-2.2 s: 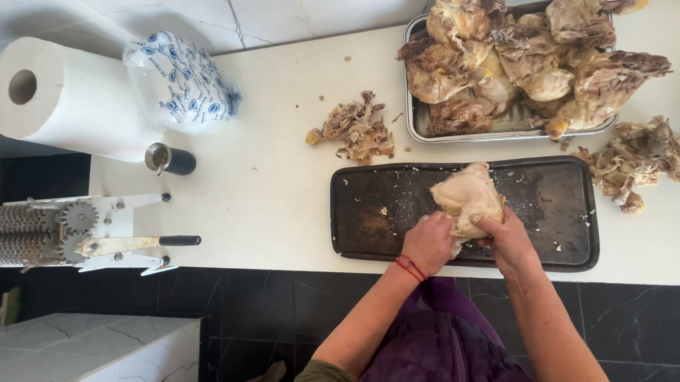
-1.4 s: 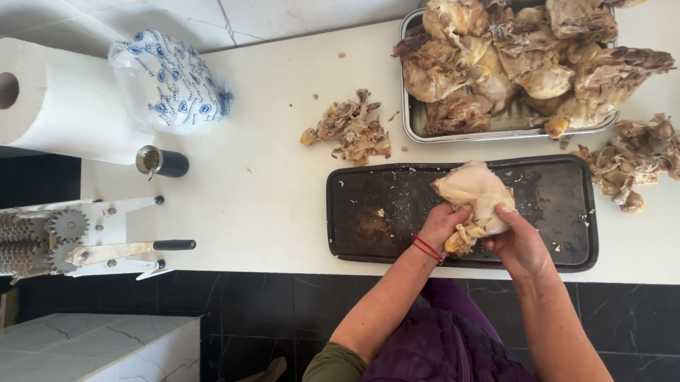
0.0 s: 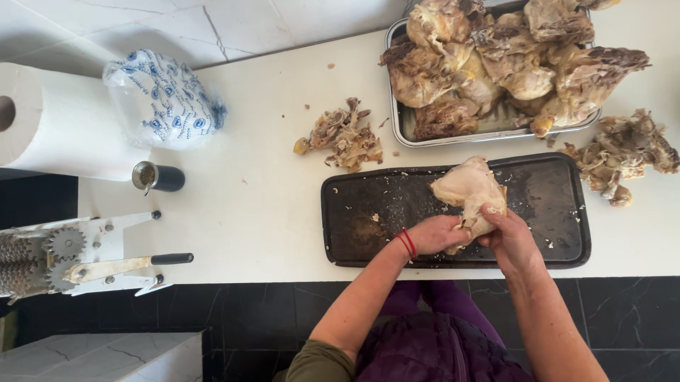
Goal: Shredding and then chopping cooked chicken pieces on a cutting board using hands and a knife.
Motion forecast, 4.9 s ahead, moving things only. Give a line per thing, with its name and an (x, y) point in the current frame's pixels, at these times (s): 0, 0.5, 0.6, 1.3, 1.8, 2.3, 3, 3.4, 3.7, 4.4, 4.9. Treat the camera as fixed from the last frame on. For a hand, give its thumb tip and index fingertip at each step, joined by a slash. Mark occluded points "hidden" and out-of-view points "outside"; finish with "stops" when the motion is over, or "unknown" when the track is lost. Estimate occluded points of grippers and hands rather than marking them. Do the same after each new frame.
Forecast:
cooked chicken leg quarter: (472, 193) (468, 190) (484, 187) (488, 188) (489, 188) (478, 189) (446, 192) (444, 188) (442, 187) (423, 189) (419, 184)
yellowish piece of chicken skin: hidden (440, 229) (421, 229) (328, 139) stops
white and golden chicken meat chunk: hidden hidden hidden hidden hidden (490, 240) (492, 207) (505, 211) stops
left hand: (469, 236)/(467, 239) (440, 234)/(426, 226) (410, 222)/(406, 216) (365, 155)/(361, 144) (370, 152)/(362, 160) (463, 224)/(456, 221) (440, 234)/(432, 227) (430, 234)/(424, 233) (423, 233)/(420, 229) (414, 228)/(413, 221) (413, 227)/(412, 220)
right hand: (488, 207)/(479, 205) (485, 207)/(474, 207) (495, 202)/(487, 201) (501, 205)/(492, 206) (503, 207)/(494, 207) (486, 225)/(479, 216) (479, 216)/(486, 183) (449, 229)/(439, 222) (447, 224)/(446, 213) (477, 221)/(488, 201) (440, 216)/(432, 207)

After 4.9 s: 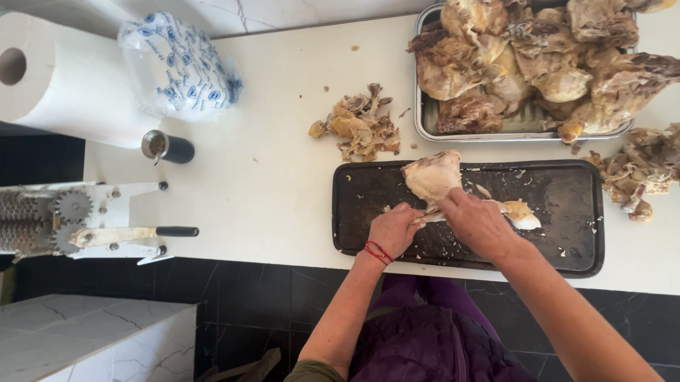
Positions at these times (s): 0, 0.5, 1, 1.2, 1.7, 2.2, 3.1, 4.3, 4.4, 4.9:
cooked chicken leg quarter: (433, 180) (433, 185) (432, 184) (438, 183) (411, 193) (417, 221) (434, 222) (430, 213) (434, 212) (454, 205)
pale shredded chicken strips: hidden (463, 214) (485, 218) (485, 217) (489, 206) (483, 206) (473, 205) (488, 208) (492, 208) (513, 204)
left hand: (423, 223)/(422, 216) (422, 222)/(422, 217) (413, 222)/(416, 217) (424, 213)/(422, 206) (401, 207)/(408, 215) (402, 211)/(402, 204) (405, 209)/(404, 204) (396, 207)/(394, 201) (395, 205)/(394, 200) (514, 235)/(501, 214)
right hand: (452, 215)/(444, 205) (461, 216)/(459, 211) (494, 212)/(497, 208) (484, 213)/(495, 211) (416, 211)/(409, 188) (424, 210)/(410, 191) (454, 213)/(467, 185) (503, 204)/(503, 195) (510, 202)/(510, 194) (539, 200)/(535, 191)

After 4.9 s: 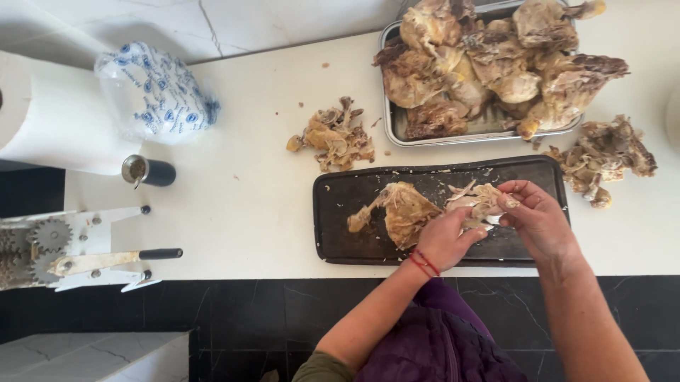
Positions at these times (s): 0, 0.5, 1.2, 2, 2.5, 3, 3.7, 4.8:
cooked chicken leg quarter: (407, 213) (407, 213) (407, 213) (407, 213) (407, 213) (407, 213) (398, 208) (380, 227)
pale shredded chicken strips: (480, 202) (484, 206) (473, 214) (467, 214) (464, 214) (476, 205) (459, 211) (459, 211)
small chicken scrap: hidden hidden hidden hidden hidden (416, 190) (322, 97) (322, 97)
left hand: (484, 231)/(471, 213) (476, 224)/(476, 219) (464, 230)/(476, 232) (454, 221)/(459, 227) (451, 221)/(451, 222) (412, 193)/(424, 187) (381, 215)/(380, 196) (367, 233)/(376, 221)
right hand: (505, 196)/(501, 188) (503, 205)/(499, 197) (484, 219)/(476, 210) (477, 221)/(467, 217) (471, 219)/(466, 212) (490, 210)/(486, 193) (435, 223)/(451, 202) (431, 214)/(422, 190)

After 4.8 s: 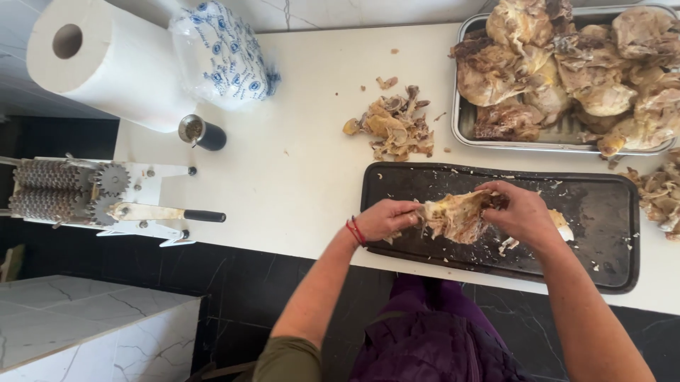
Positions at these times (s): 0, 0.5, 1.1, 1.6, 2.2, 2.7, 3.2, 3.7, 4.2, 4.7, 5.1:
cooked chicken leg quarter: (457, 215) (429, 186) (446, 153) (458, 162) (464, 162) (464, 165) (455, 173) (471, 182) (471, 182) (473, 188) (479, 187)
dark chicken bone fragment: hidden (506, 208) (532, 208) (667, 175) hidden hidden hidden hidden hidden hidden hidden
left hand: (414, 224)/(425, 214) (404, 191)/(411, 190) (410, 194)/(403, 175) (417, 208)/(413, 195) (415, 209)/(410, 195) (419, 211)/(414, 198) (418, 220)/(416, 209) (437, 228)/(441, 231) (441, 232)/(440, 227) (437, 227)/(448, 232) (448, 234)/(454, 242)
right hand: (486, 216)/(479, 191) (495, 218)/(495, 201) (542, 195)/(520, 191) (666, 176)/(666, 170) outside (622, 182)/(598, 187) (564, 202)/(554, 190) (450, 224)/(452, 206) (449, 224)/(457, 214) (475, 226)/(480, 219) (465, 220)/(458, 225)

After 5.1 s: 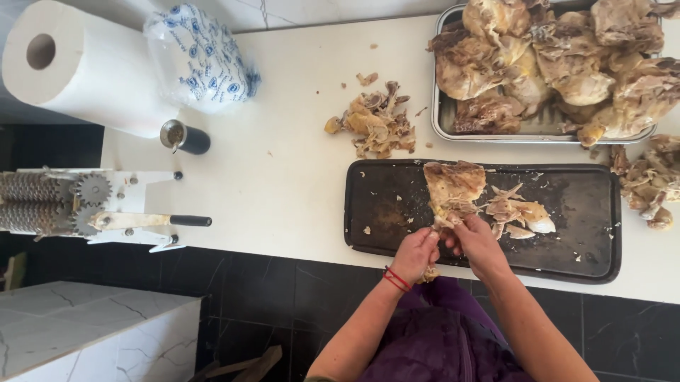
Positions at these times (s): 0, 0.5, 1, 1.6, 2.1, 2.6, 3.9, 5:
cooked chicken leg quarter: (454, 189) (455, 184) (456, 185) (452, 190) (462, 191) (460, 198) (448, 189) (436, 184)
left hand: (436, 233)/(442, 241) (433, 227)/(438, 215) (435, 235)/(440, 216) (440, 239)/(445, 220) (432, 234)/(438, 216) (423, 230)/(429, 213) (445, 220)/(448, 229) (434, 216)/(441, 222)
right hand: (452, 219)/(446, 224) (449, 226)/(449, 224) (450, 222)/(449, 223) (460, 214)/(468, 199) (466, 207)/(471, 205) (496, 203)/(502, 203) (458, 210)/(464, 202) (447, 209)/(450, 211)

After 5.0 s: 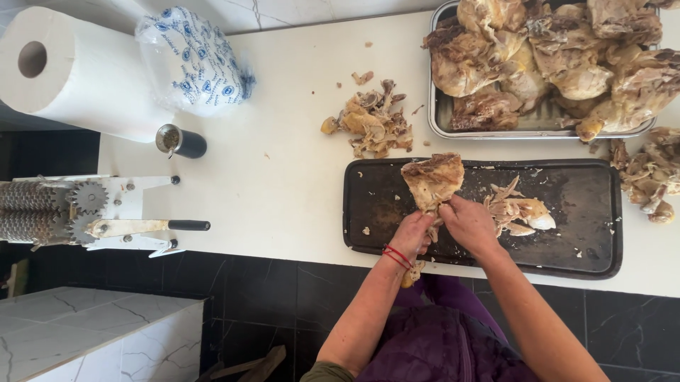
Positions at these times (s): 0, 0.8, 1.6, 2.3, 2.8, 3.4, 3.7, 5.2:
cooked chicken leg quarter: (433, 181) (444, 183) (443, 182) (442, 183) (436, 194) (438, 189) (424, 201) (427, 210)
chicken drumstick bone: hidden hidden hidden hidden hidden (360, 213) (308, 163) (303, 178)
left hand: (432, 214)/(439, 220) (437, 213)/(443, 218) (437, 211)/(442, 213) (431, 211)/(436, 214) (415, 214)/(408, 210) (384, 195)/(379, 197) (351, 148)/(335, 133) (423, 211)/(414, 192)
right hand: (445, 206)/(448, 208) (444, 218)/(447, 219) (444, 231)/(448, 225) (449, 233)/(456, 227) (465, 213)/(473, 199) (429, 208)/(422, 188) (442, 218)/(423, 184) (441, 213)/(453, 200)

